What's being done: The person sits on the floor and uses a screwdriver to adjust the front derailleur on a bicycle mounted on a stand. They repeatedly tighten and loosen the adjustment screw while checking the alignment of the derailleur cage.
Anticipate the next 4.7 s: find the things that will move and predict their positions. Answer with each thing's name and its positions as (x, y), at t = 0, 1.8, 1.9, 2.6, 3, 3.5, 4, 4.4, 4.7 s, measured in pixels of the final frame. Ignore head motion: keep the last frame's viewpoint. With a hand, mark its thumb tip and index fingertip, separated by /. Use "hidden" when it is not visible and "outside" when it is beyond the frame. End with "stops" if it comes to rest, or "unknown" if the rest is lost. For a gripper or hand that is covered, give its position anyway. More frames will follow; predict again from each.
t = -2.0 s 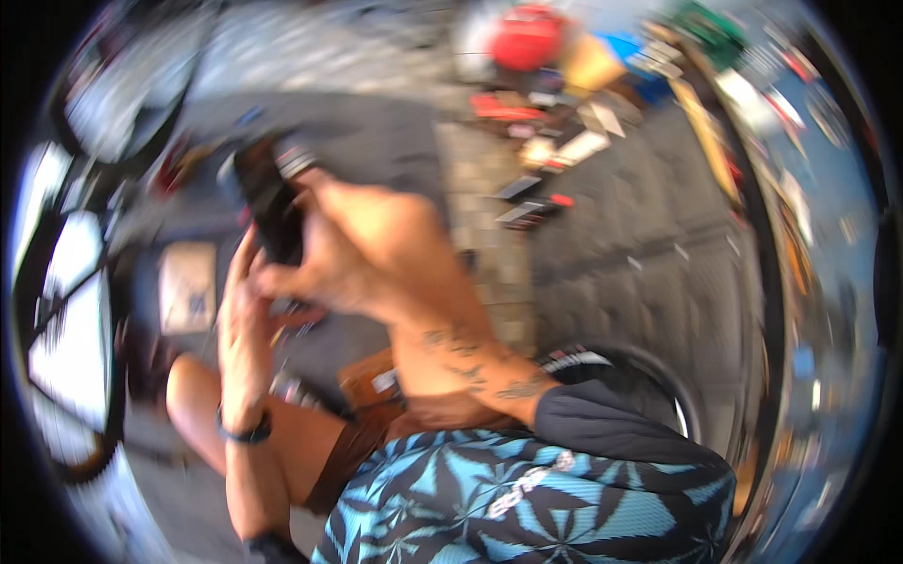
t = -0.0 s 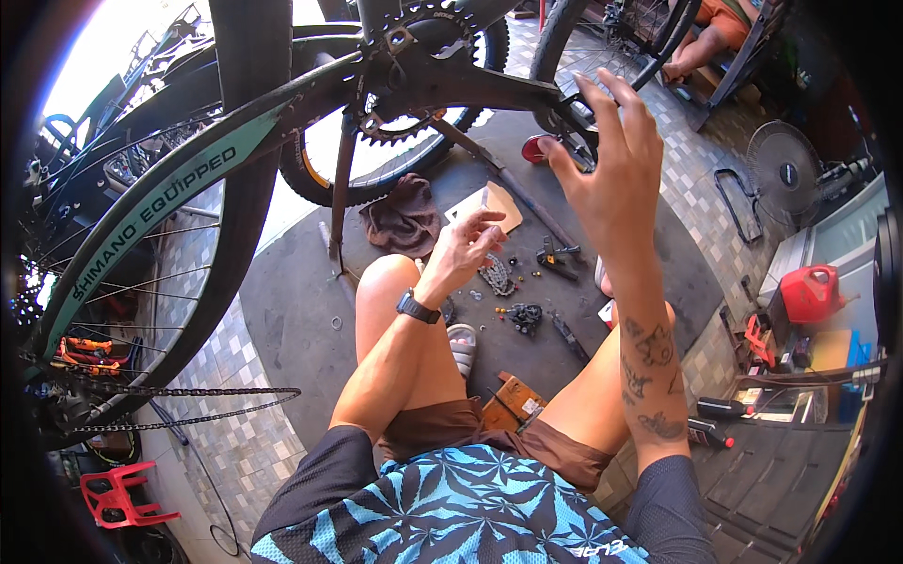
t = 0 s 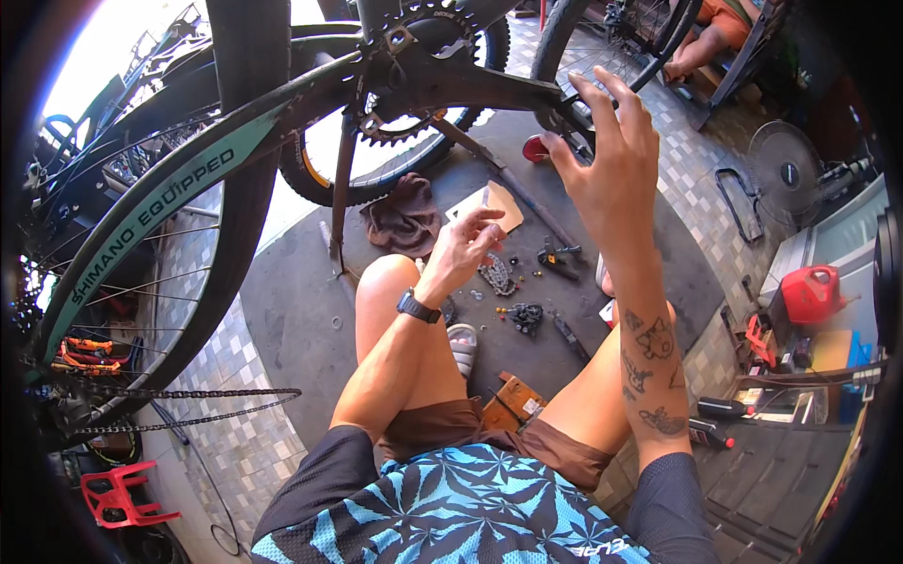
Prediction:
black crankset with chainring and pedal: (423, 76) hidden hidden (426, 69) (403, 70) (407, 72) stops
small chainring sleeve nut: hidden hidden (486, 248) (369, 177) (365, 131) (369, 120) stops
left hand: (495, 225)/(501, 216) (512, 265)/(507, 265) (505, 257)/(499, 258) (360, 180)/(360, 177) (368, 142)/(364, 134) (375, 130)/(375, 105) (373, 132)/(378, 107) (374, 135)/(372, 113) (355, 139)/(351, 126)
right hand: (561, 142)/(582, 88) (614, 180)/(627, 169) (597, 199)/(612, 194) (597, 43)/(570, 45) outside outside outside outside outside

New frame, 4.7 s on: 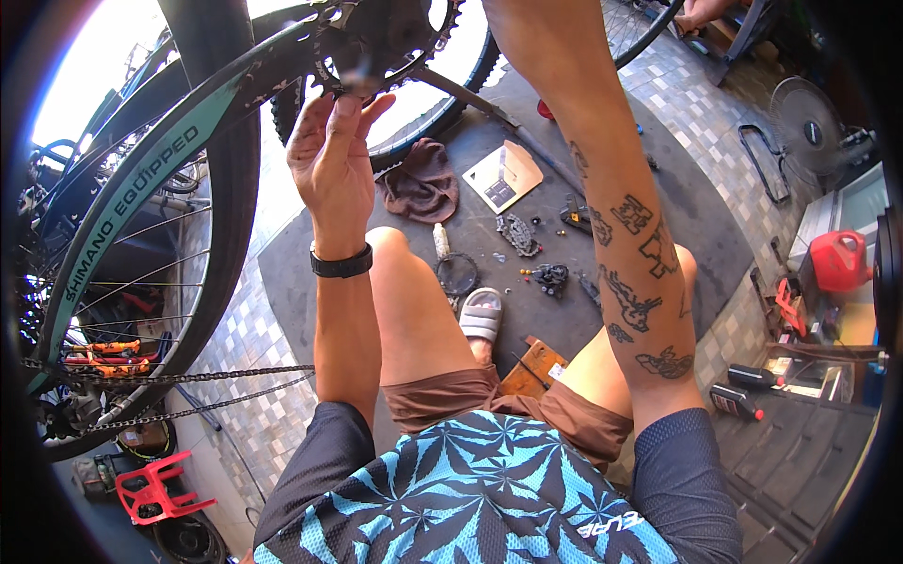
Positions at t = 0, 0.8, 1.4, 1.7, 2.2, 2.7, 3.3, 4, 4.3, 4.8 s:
black T-handle hex key: (535, 376) (535, 376) (535, 376) (535, 376) (535, 376) (535, 376) (535, 376) (462, 197) (413, 179) (400, 156)
black crankset with chainring and pedal: (384, 31) (370, 60) (365, 41) (375, 47) (356, 31) stops
small chainring sleeve nut: (353, 82) (306, 78) (316, 90) (347, 82) hidden hidden hidden hidden hidden hidden
gold chainring bolt: (523, 272) (523, 272) (495, 242) (470, 216) (333, 90) (331, 88) (336, 83) (337, 88) (340, 90) (307, 107)
left hand: (343, 108)/(336, 94) (303, 103)/(301, 84) (300, 126)/(312, 101) (325, 122)/(327, 90) (348, 110)/(343, 82) (368, 102)/(354, 81) (371, 84)/(349, 70) (373, 89)/(356, 71) (381, 90)/(362, 71) (384, 92)/(366, 72)
right hand: outside (536, 242)/(541, 243) (520, 257)/(523, 254) (509, 190)/(511, 186) (382, 97)/(381, 85) (380, 103)/(371, 85) (526, 344)/(542, 330) (479, 197)/(478, 179) (434, 161)/(442, 140) (423, 121)/(449, 123)

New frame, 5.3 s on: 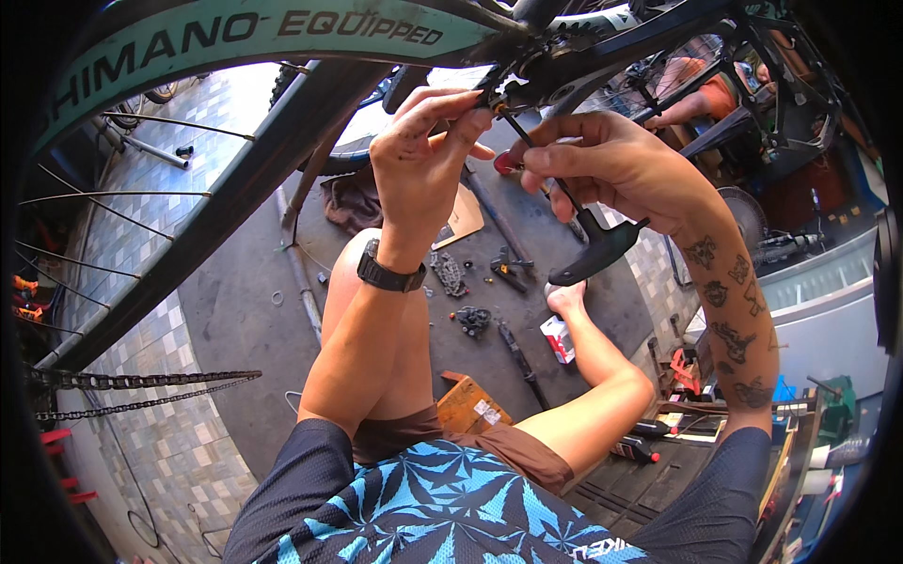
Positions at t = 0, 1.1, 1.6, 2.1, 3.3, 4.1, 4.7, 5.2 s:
black crankset with chainring and pedal: (545, 66) (545, 66) (545, 66) (545, 66) hidden (568, 85) (531, 55) (523, 45)
small chainring sleeve nut: hidden hidden hidden hidden hidden (490, 86) (518, 73) (493, 88)
left hand: (483, 118)/(482, 95) (482, 125)/(482, 102) (485, 127)/(484, 106) (473, 131)/(473, 111) (479, 281)/(478, 281) (475, 93)/(489, 78) (502, 71)/(509, 70) (483, 86)/(499, 82)
right hand: (537, 154)/(528, 165) (523, 140)/(509, 145) (519, 146)/(510, 146) (518, 143)/(508, 152) (625, 199)/(619, 203) (620, 51)/(626, 32) (585, 58)/(586, 54) (575, 72)/(569, 50)

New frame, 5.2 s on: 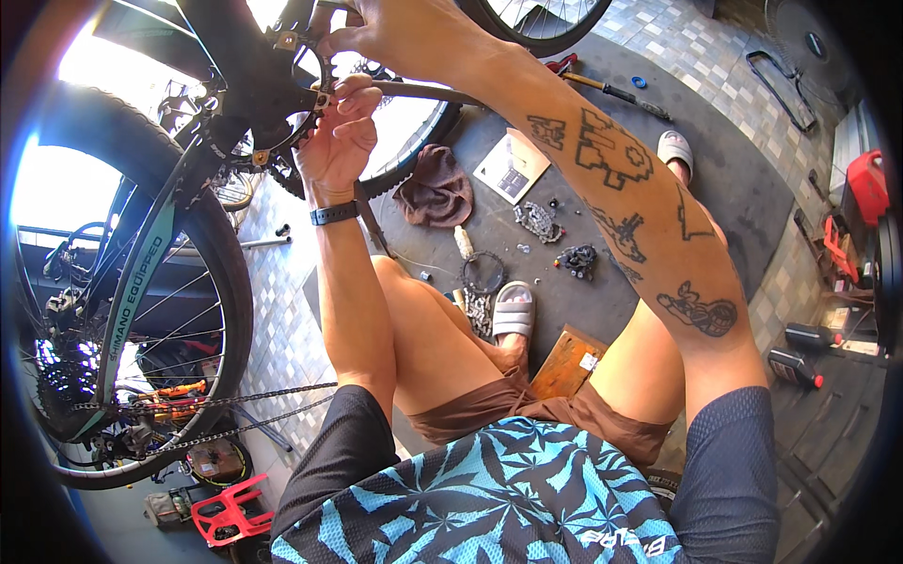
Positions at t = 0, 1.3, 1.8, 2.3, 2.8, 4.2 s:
black crankset with chainring and pedal: (268, 82) (275, 103) stops
small chainring sleeve nut: (323, 100) (273, 117) (289, 117) (331, 104) hidden hidden
small chainring bolt: hidden hidden (554, 241) (360, 95) (330, 108) hidden
left hand: (309, 111)/(327, 88) (260, 148)/(277, 121) (295, 155)/(303, 119) (328, 138)/(320, 110) (329, 137)/(323, 105) (347, 108)/(337, 95)
right hand: (338, 29)/(325, 17) (561, 261)/(561, 259) (554, 243)/(559, 239) (373, 108)/(365, 86) (343, 115)/(347, 103) (442, 135)/(439, 139)

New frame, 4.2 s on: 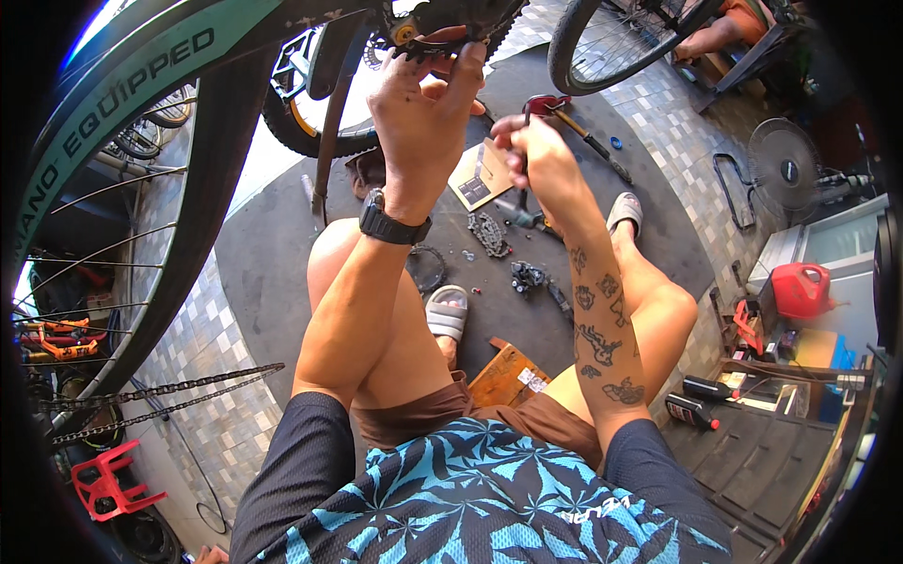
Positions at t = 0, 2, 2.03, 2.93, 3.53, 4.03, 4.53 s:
black T-handle hex key: (523, 197) (571, 119) (572, 121) (585, 115) (591, 122) stops
right hand: (508, 128)/(495, 129) (509, 49)/(503, 63) (509, 49)/(504, 64) (509, 43)/(499, 56) (508, 41)/(503, 53) (502, 46)/(495, 58) (502, 44)/(496, 66)

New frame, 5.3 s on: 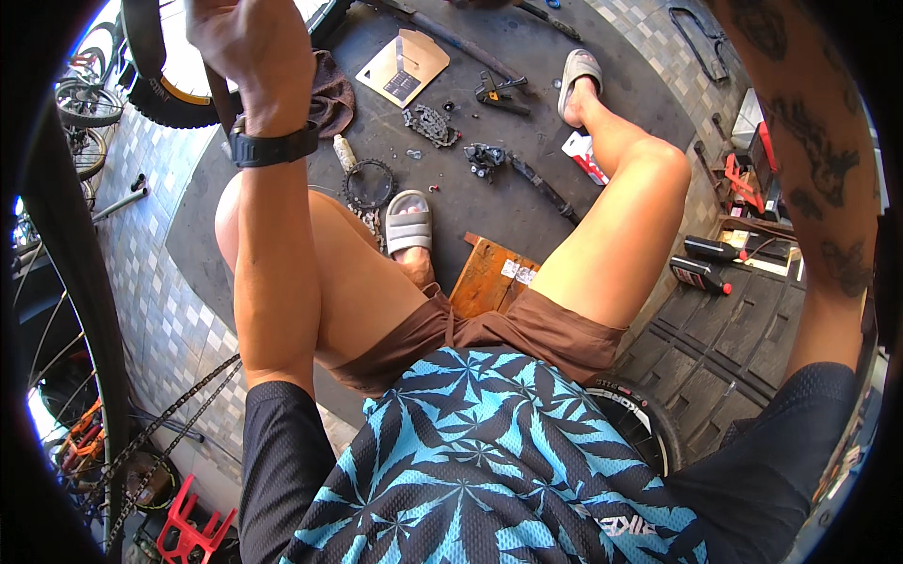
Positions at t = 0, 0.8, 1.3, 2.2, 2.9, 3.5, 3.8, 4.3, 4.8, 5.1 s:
black T-handle hex key: hidden hidden hidden hidden (497, 1) (492, 63) (473, 70) (450, 73) (359, 19) (343, 13)
small purple chainring nut: hidden hidden hidden (310, 49) (176, 45) hidden hidden hidden hidden hidden
left hand: outside (425, 193)/(422, 189) (443, 157)/(442, 149) (302, 62)/(295, 37) (178, 48)/(175, 39) (480, 161)/(475, 163) (452, 202)/(449, 194) (273, 0)/outside outside outside
right hand: outside outside/(538, 8) outside/(552, 2) unknown

